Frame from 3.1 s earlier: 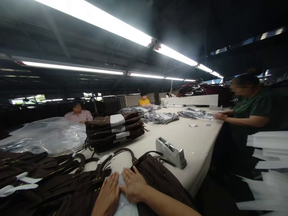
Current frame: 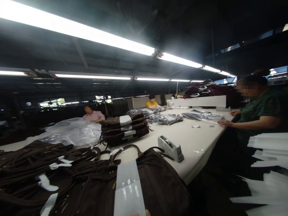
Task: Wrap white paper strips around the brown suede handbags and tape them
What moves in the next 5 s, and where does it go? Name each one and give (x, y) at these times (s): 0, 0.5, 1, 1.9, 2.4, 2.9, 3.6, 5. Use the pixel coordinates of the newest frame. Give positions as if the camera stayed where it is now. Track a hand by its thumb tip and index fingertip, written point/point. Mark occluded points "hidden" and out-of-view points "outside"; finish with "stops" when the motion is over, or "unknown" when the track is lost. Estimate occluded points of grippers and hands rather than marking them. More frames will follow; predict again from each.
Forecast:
brown suede handbag with white paper band: (131, 189) (128, 211) (126, 214) (129, 205) (130, 203) (130, 205) (121, 184) (137, 183)

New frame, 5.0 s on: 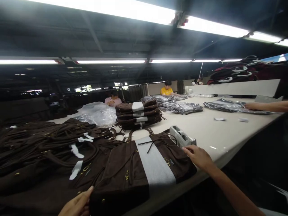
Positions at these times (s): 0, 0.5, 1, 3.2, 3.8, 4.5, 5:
brown suede handbag with white paper band: (144, 167) (144, 167) (143, 172) (142, 173) (137, 177) (138, 172) (146, 169)
right hand: (184, 148)/(184, 151) (175, 162)/(176, 163) (184, 165)/(181, 165) (155, 145)/(154, 143) (116, 165)/(116, 155) (117, 154)/(118, 149) (116, 153)/(123, 145)

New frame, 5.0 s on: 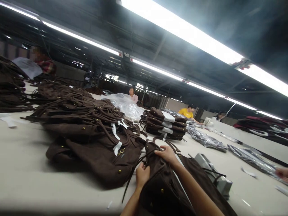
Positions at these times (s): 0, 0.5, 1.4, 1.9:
brown suede handbag with white paper band: (180, 183) (183, 187) (183, 192) (184, 192)
left hand: (151, 165)/(151, 165) (143, 166)/(143, 166) (141, 170)/(145, 181) (152, 193)/(145, 186)

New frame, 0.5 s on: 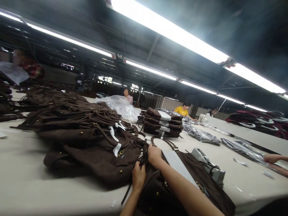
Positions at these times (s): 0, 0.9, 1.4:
left hand: (143, 165)/(144, 165) (142, 168)/(147, 178) (154, 189)/(146, 183)

